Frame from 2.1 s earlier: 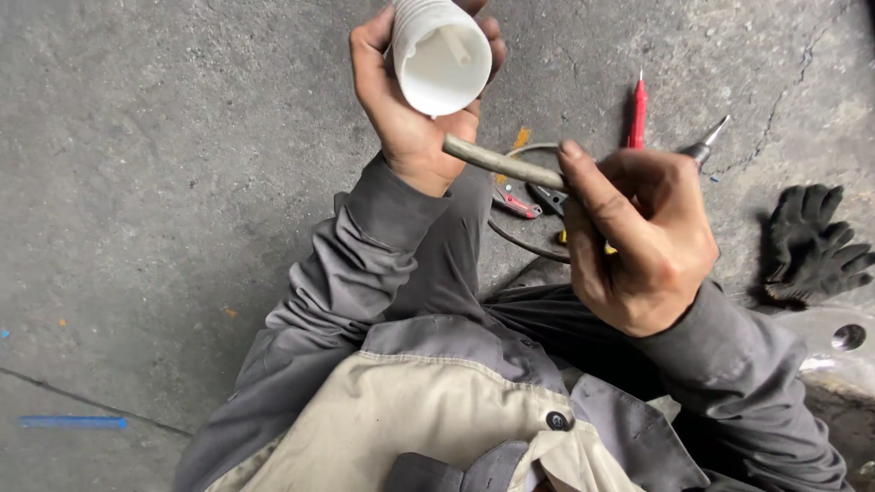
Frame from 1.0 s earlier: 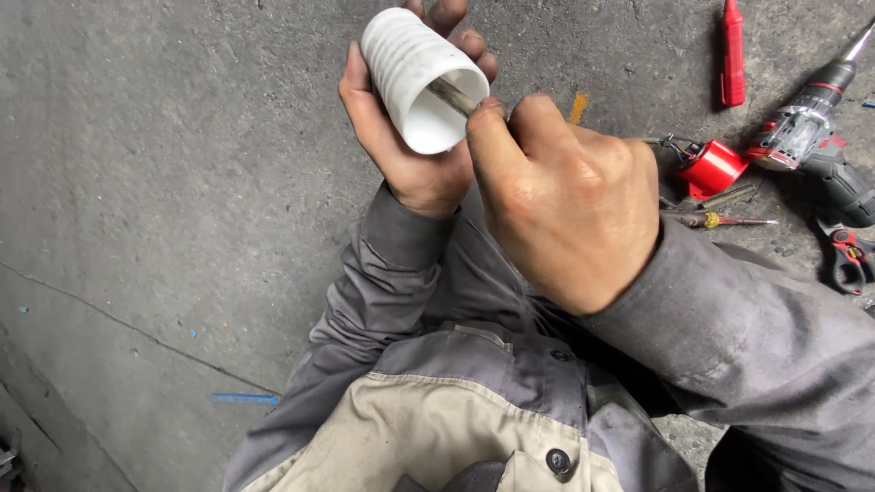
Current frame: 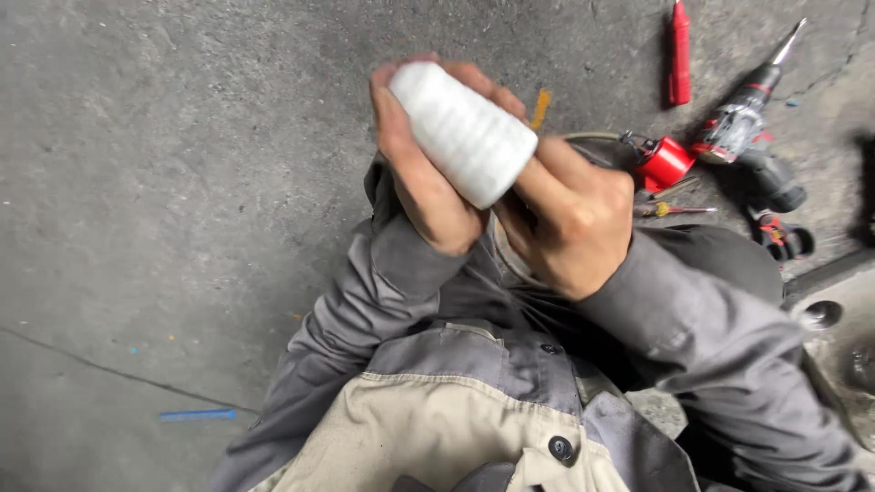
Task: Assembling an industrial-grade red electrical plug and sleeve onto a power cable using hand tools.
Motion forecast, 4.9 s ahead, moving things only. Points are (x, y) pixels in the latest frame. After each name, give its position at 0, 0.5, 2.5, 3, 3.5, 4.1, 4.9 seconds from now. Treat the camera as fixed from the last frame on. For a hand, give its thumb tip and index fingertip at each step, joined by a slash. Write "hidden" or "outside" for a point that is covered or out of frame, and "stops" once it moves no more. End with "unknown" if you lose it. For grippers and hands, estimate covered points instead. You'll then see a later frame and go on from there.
white ribbed plug sleeve: (462, 133) (389, 161) hidden hidden hidden outside outside
red industrial plug with hinged lid: (664, 164) (664, 164) hidden hidden (654, 130) (568, 183) (663, 281)
grey power cable: (588, 137) (487, 81) hidden hidden (858, 110) hidden hidden
left hand: (370, 97)/(434, 67) (408, 156)/(401, 119) (748, 202)/(758, 172) (676, 201)/(695, 152) (555, 92)/outside (687, 269)/(667, 151) (747, 339)/outside
right hand: (498, 197)/(495, 156) (505, 234)/(494, 219) unknown

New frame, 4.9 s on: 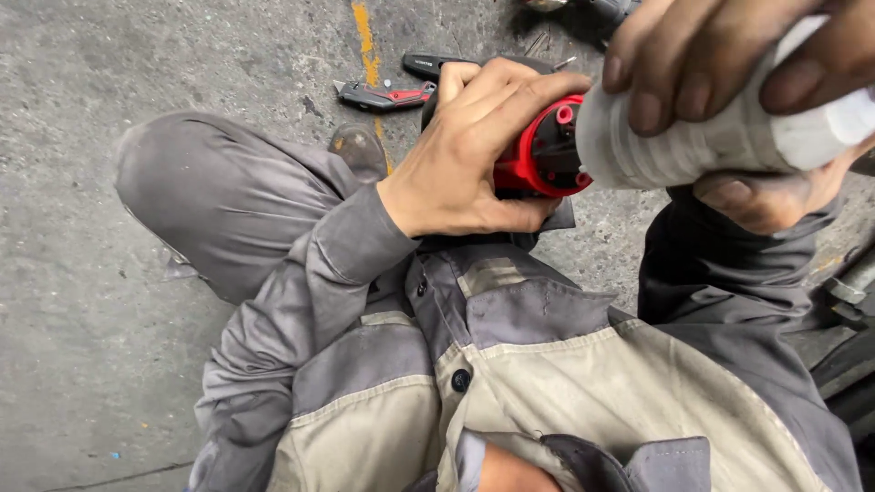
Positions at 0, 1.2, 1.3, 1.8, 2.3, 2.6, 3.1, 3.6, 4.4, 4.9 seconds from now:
white ribbed plug sleeve: (711, 126) (671, 130) (665, 127) (653, 125) (615, 112) (618, 117) (554, 73) (629, 100) (585, 59) (497, 14)
red industrial plug with hinged lid: (544, 148) (556, 146) (562, 121) (561, 129) (525, 144) (528, 156) (544, 156) (528, 140) (515, 103) (508, 82)
grey power cable: hidden (815, 129) (813, 127) (806, 113) (781, 85) (780, 72) (762, 57) (746, 42) (636, 11) (468, 19)
left hand: (545, 210)/(579, 84) (618, 184)/(637, 52) (616, 179)/(598, 23) (586, 178)/(590, 54) (583, 178)/(568, 50) (599, 185)/(599, 56) (570, 137)/(557, 20) (589, 198)/(585, 49) (582, 162)/outside outside
right hand: (712, 190)/(775, 109) (866, 83)/(812, 66) outside/(846, 111) (642, 137)/(746, 68) (583, 123)/(762, 10) (637, 149)/(734, 30) (643, 66)/(611, 40) (657, 163)/outside (579, 115)/outside (567, 113)/outside

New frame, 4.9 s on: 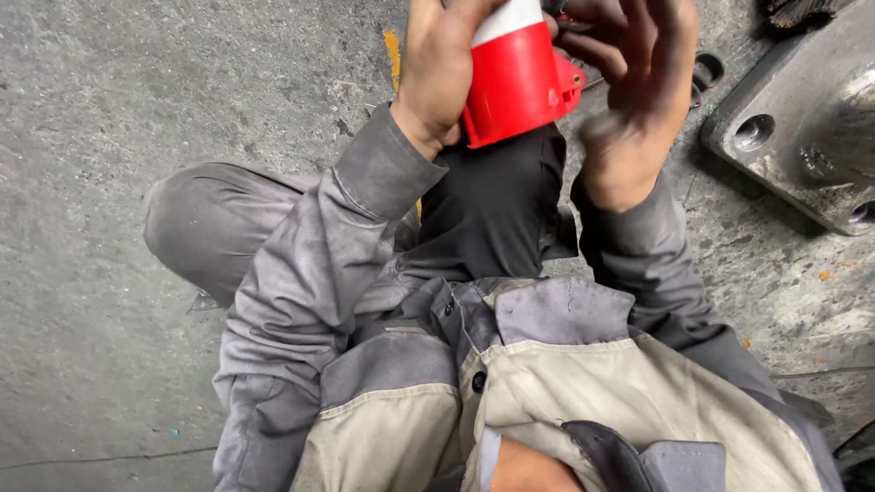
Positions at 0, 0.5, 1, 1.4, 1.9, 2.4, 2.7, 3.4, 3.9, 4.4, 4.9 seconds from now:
white ribbed plug sleeve: (506, 18) (388, 54) (396, 144) (440, 176) (441, 196) (447, 204) (450, 209) (460, 221) (465, 167) stops
red industrial plug with hinged lid: (517, 85) (441, 120) (495, 141) (504, 166) (483, 164) (441, 208) (424, 239) (516, 150) (488, 103) (490, 117) (497, 114)
grey power cable: (472, 25) (334, 33) (295, 94) (268, 136) (261, 156) (287, 140) (307, 158) (330, 163) (325, 153) (327, 151) (350, 135)
left hand: outside (369, 42)/(421, 49) (424, 226)/(309, 99) (479, 244)/(438, 93) (488, 248)/(454, 70) (449, 229)/(388, 160) (427, 233)/(382, 201) (504, 231)/(442, 115) (500, 240)/(338, 65) (481, 226)/(413, 82) (515, 193)/(462, 68)
right hand: (564, 118)/outside (462, 155)/(403, 117) (488, 214)/(530, 86) (496, 224)/(526, 111) (476, 224)/(510, 106) (511, 184)/(510, 99) (501, 144)/(484, 138) (564, 107)/(552, 72) (542, 38)/(529, 23) (555, 60)/(546, 37) (550, 67)/(521, 57)

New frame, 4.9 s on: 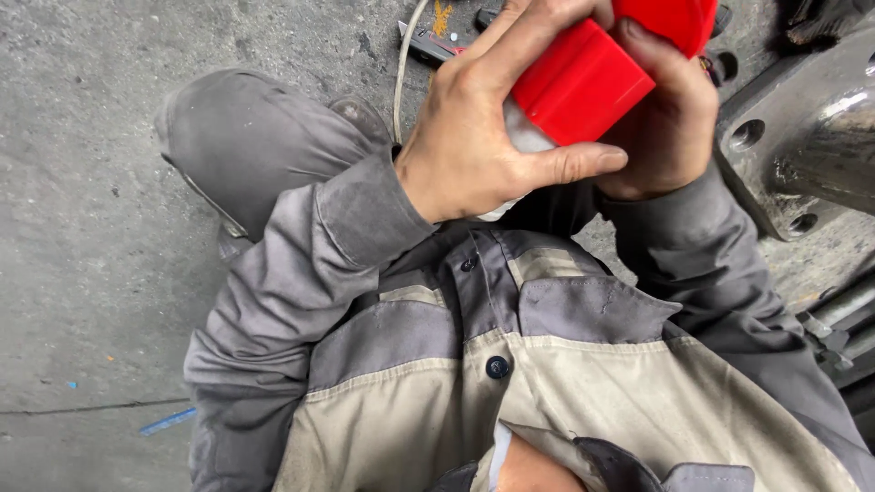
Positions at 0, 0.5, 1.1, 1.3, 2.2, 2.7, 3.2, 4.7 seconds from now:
white ribbed plug sleeve: (525, 137) (579, 142) (597, 137) (611, 134) hidden hidden hidden hidden
red industrial plug with hinged lid: (588, 79) (664, 72) (684, 51) (698, 52) (540, 202) (538, 238) (538, 237) (522, 251)
grey power cable: (402, 68) (422, 65) (420, 73) (402, 82) (444, 74) (448, 94) (456, 111) (490, 129)
left hand: (602, 176)/(589, 12) (642, 213)/(606, 1) (630, 174)/(578, 58) (624, 180)/(579, 53) (510, 252)/(528, 169) (525, 238)/(534, 224) (529, 252)/(529, 221) (513, 293)/(523, 220)
right hand: (650, 37)/(615, 18) (743, 18)/(669, 1) (758, 11)/outside (767, 33)/outside (609, 153)/(595, 75) (585, 149)/(558, 163) (576, 170)/(546, 168) (643, 115)/(638, 87)

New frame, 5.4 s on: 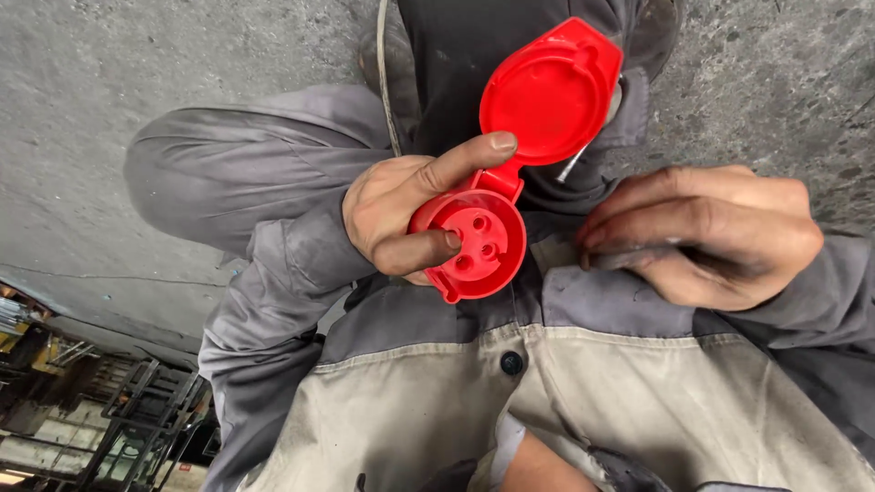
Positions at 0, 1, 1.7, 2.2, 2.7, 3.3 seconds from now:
white ribbed plug sleeve: hidden (517, 244) (492, 256) (484, 233) (477, 228) hidden
red industrial plug with hinged lid: (479, 232) (449, 230) (406, 230) (402, 210) (397, 217) (391, 194)
grey power cable: (383, 75) outside outside outside outside outside
long metal screw: (571, 164) outside outside outside outside outside
left hand: (459, 279)/(447, 229) (487, 289)/(460, 243) (461, 269)/(329, 245) (475, 264)/(390, 111) (467, 262)/(378, 117) (464, 235)/(373, 104)
right hand: (634, 236)/(622, 217) (625, 36)/(625, 18) outside unknown

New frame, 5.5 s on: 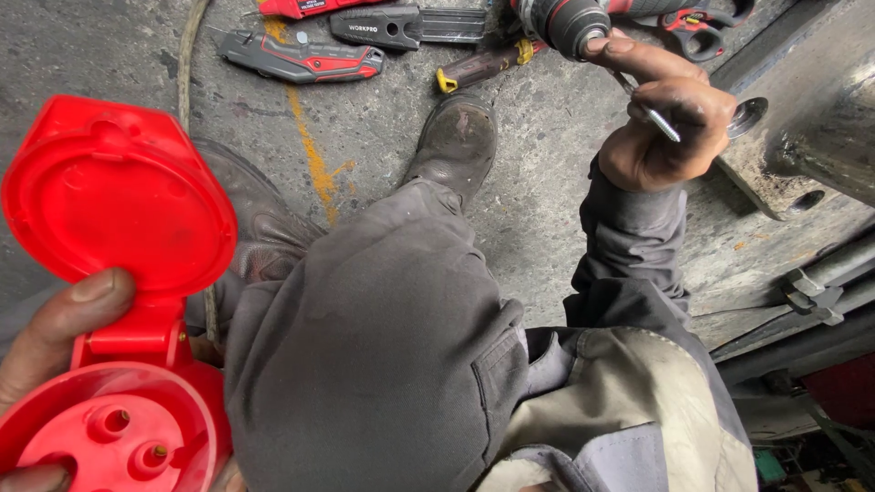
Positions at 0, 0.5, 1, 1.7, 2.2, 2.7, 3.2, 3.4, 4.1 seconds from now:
red industrial plug with hinged lid: hidden hidden (78, 412) (148, 442) outside outside outside outside outside
grey power cable: hidden hidden (196, 89) outside outside outside outside outside outside
long metal screw: (660, 123) hidden hidden hidden (465, 390) (326, 483) outside outside outside
right hand: (661, 93)/(658, 90) (646, 93)/(689, 41) (585, 61)/(590, 40) (543, 35)/outside (413, 425)/(362, 432) outside outside outside outside

